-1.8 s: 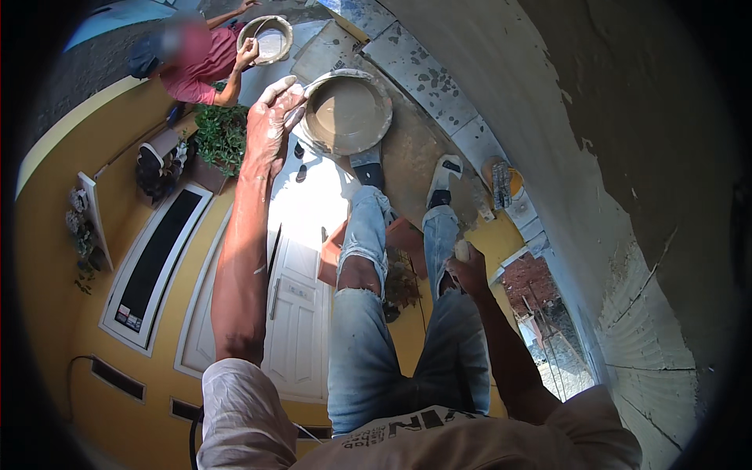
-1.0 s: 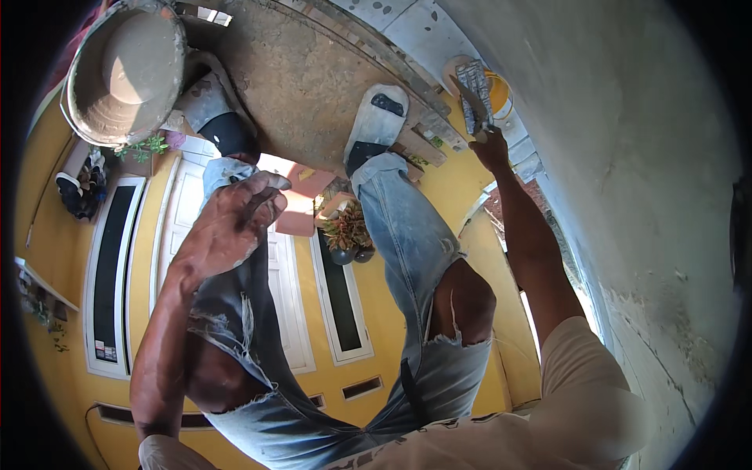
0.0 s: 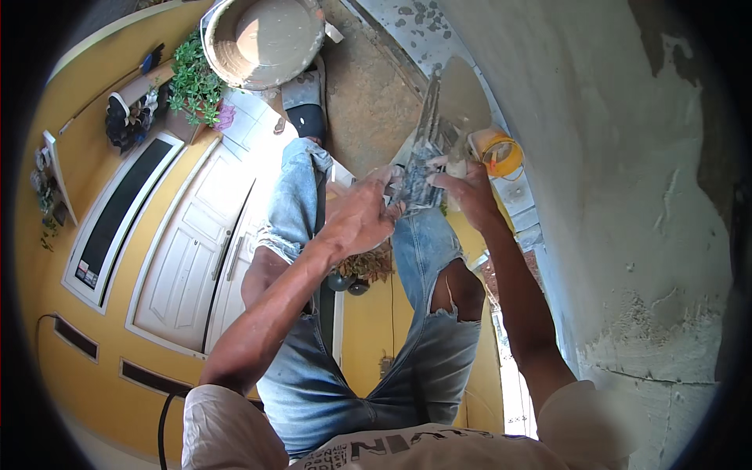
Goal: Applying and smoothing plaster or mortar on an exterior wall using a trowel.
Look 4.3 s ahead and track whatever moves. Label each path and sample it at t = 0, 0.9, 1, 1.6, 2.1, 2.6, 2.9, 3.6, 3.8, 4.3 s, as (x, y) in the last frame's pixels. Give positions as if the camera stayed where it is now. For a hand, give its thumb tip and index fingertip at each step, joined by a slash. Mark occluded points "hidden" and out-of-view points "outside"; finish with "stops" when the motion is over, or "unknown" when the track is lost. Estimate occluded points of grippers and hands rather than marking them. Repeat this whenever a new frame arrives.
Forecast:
pointed trowel with pale handle: (462, 120) (339, 41) (355, 56) (303, 140) (322, 66) (358, 28) (360, 61) (313, 72) (305, 80) (312, 73)
rectangular plastering trowel: (423, 147) (160, 143) (157, 142) (132, 137) (120, 147) (142, 130) (134, 122) (130, 146) (111, 160) (106, 161)
left hand: (393, 203)/(394, 174) (301, 153)/(297, 143) (277, 146)/(273, 138) (210, 123)/(220, 131) (214, 130)/(225, 137) (223, 126)/(232, 132) (223, 121)/(227, 129) (229, 141)/(228, 139) (227, 159)/(231, 152) (209, 173)/(214, 160)
right hand: (436, 174)/(435, 161) (321, 136)/(335, 117) (342, 134)/(361, 118) (359, 148)/(343, 111) (364, 76)/(357, 51) (360, 39)/(385, 54) (388, 89)/(413, 88) (333, 93)/(351, 72) (335, 106)/(349, 84) (346, 88)/(356, 67)

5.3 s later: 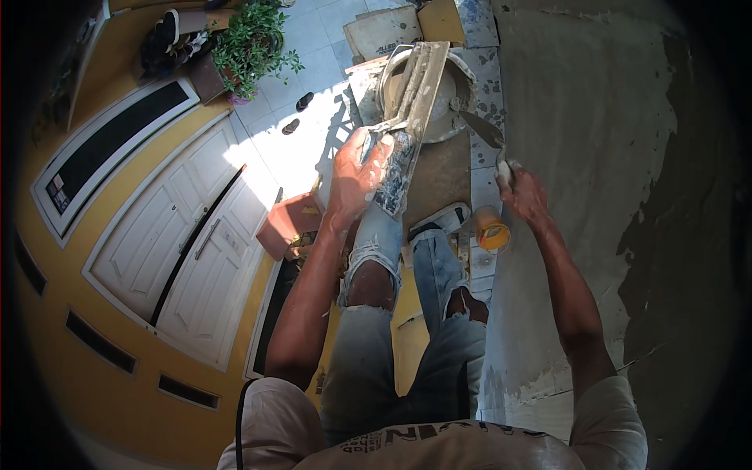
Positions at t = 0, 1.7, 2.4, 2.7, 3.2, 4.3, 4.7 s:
pointed trowel with pale handle: (490, 141) (465, 103) (451, 129) (437, 122) (448, 143) (446, 184) (458, 162)
rectangular plastering trowel: (408, 123) (392, 62) (388, 66) (352, 53) (355, 118) (419, 127) (412, 139)
left hand: (388, 139)/(387, 129) (395, 87)/(397, 71) (396, 86)/(391, 76) (356, 62)/(357, 54) (344, 143)/(352, 132) (408, 171)/(429, 154) (397, 158)/(418, 143)
right hand: (503, 172)/(509, 168) (480, 120)/(480, 113) (442, 139)/(449, 135) (440, 140)/(441, 139) (442, 159)/(443, 156) (427, 231)/(437, 212) (448, 197)/(455, 180)

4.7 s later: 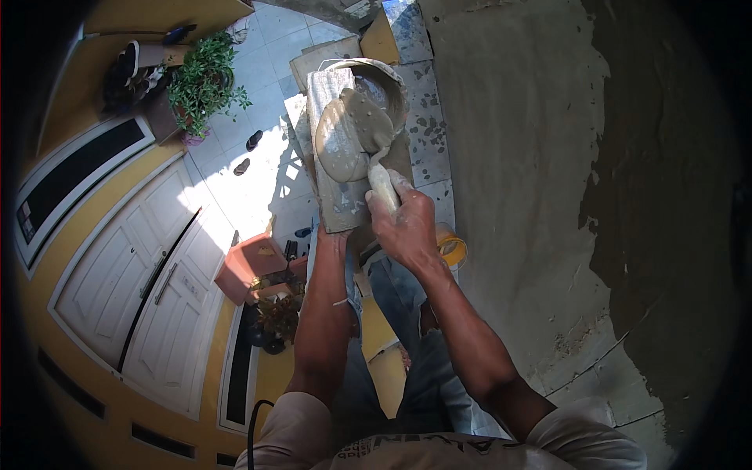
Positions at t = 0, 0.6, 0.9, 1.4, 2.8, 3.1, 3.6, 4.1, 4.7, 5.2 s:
rectangular plastering trowel: (341, 150) (333, 143) (351, 164) (479, 261) hidden hidden hidden hidden hidden hidden
left hand: (327, 171)/(347, 155) (304, 179)/(320, 164) (323, 200)/(344, 184) (438, 312)/(464, 290) unknown
right hand: (376, 192)/(382, 178) (385, 189)/(393, 176) (420, 263)/(426, 256) (472, 333)/(472, 325) (557, 436)/(561, 430) (564, 435)/(568, 427) (554, 418)/(555, 408) (556, 407)/(556, 399) (551, 399)/(550, 391) (558, 400)/(558, 391)

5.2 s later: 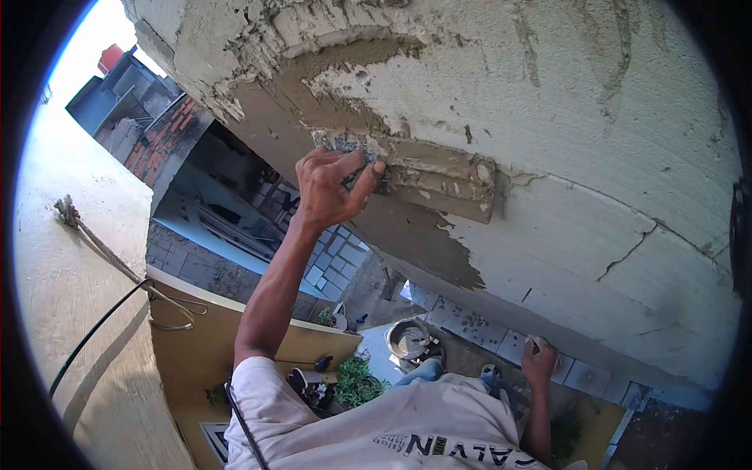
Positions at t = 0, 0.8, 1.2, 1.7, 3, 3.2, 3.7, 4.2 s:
rectangular plastering trowel: (405, 174) (405, 133) (421, 211) (439, 172) (287, 145) (275, 173) (288, 170) (378, 160)
left hand: (374, 155)/(349, 170) (363, 116)/(337, 141) (390, 190)/(369, 208) (379, 162)/(371, 190) (289, 148)/(297, 164) (271, 170)/(281, 181) (285, 170)/(293, 183) (365, 187)/(357, 204)
right hand: (530, 338)/(531, 335) (543, 344)/(545, 340) (538, 341)/(537, 337) (542, 348)/(543, 344) (535, 332)/(536, 331) (523, 329)/(525, 326) (531, 348)/(533, 351) (515, 335)/(519, 336)

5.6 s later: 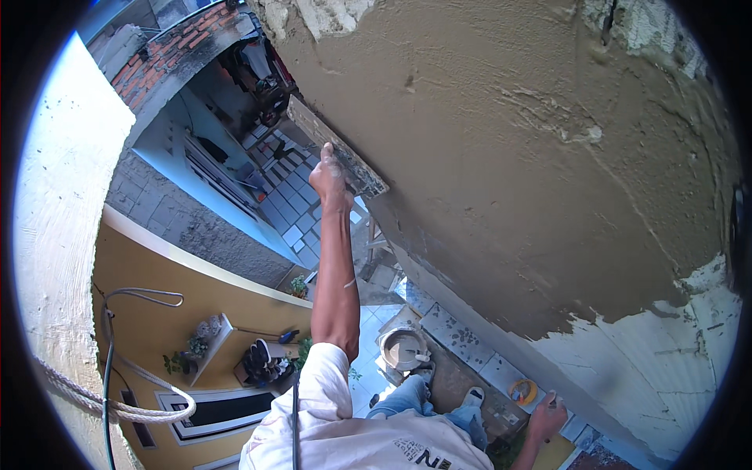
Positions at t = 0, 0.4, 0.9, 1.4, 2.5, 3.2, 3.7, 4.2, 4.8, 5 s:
rectangular plastering trowel: (337, 147) (361, 167) (415, 157) (422, 252) (321, 295) (329, 402) (345, 382) (356, 327) (337, 328) (337, 357)
left hand: (328, 136)/(340, 146) (345, 154)/(352, 164) (395, 130)/(405, 158) (414, 239)/(423, 251) (314, 283)/(315, 292) (320, 399)/(319, 410) (336, 381)/(340, 392) (349, 327)/(354, 330) (329, 330)/(333, 333) (329, 358)/(335, 359)
right hand: (554, 390)/(555, 395) (558, 396)/(559, 399) (563, 393)/(568, 399) (561, 397)/(564, 404) (519, 408)/(510, 403) (458, 373)/(455, 376) (437, 353)/(439, 354) (446, 364)/(445, 363) (405, 343)/(403, 347) (413, 332)/(412, 329)

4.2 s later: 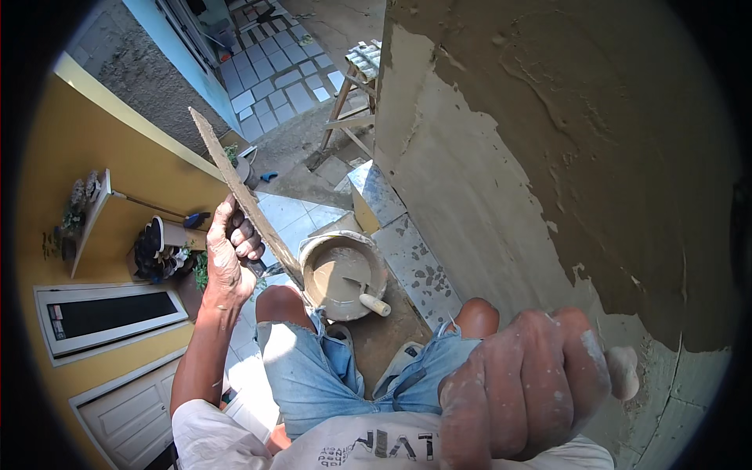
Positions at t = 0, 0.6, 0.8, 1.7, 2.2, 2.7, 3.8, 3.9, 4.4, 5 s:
pointed trowel with pale handle: (365, 297) (365, 297) (365, 297) (365, 294) (346, 284) (349, 291) (359, 293) (359, 296) (372, 266) (346, 319)
rectangular plastering trowel: (244, 200) (194, 189) (177, 272) (239, 266) (281, 258) (273, 267) (338, 282) (342, 282) (325, 276) (428, 205)
left hand: (226, 195)/(237, 206) (172, 189)/(182, 199) (154, 269)/(172, 274) (220, 268)/(231, 255) (263, 260)/(282, 246) (258, 277)/(277, 262) (322, 285)/(348, 260) (324, 289)/(352, 265) (303, 297)/(331, 280) (405, 207)/(439, 189)
right hand: (589, 435)/(571, 425) (376, 284)/(363, 296) (381, 253)/(378, 244) (383, 301)/(397, 290) (361, 299)/(362, 297) (357, 301)/(363, 293) (378, 332)/(387, 325) (383, 331)/(389, 319) (384, 282)/(389, 292) (448, 318)/(450, 300)

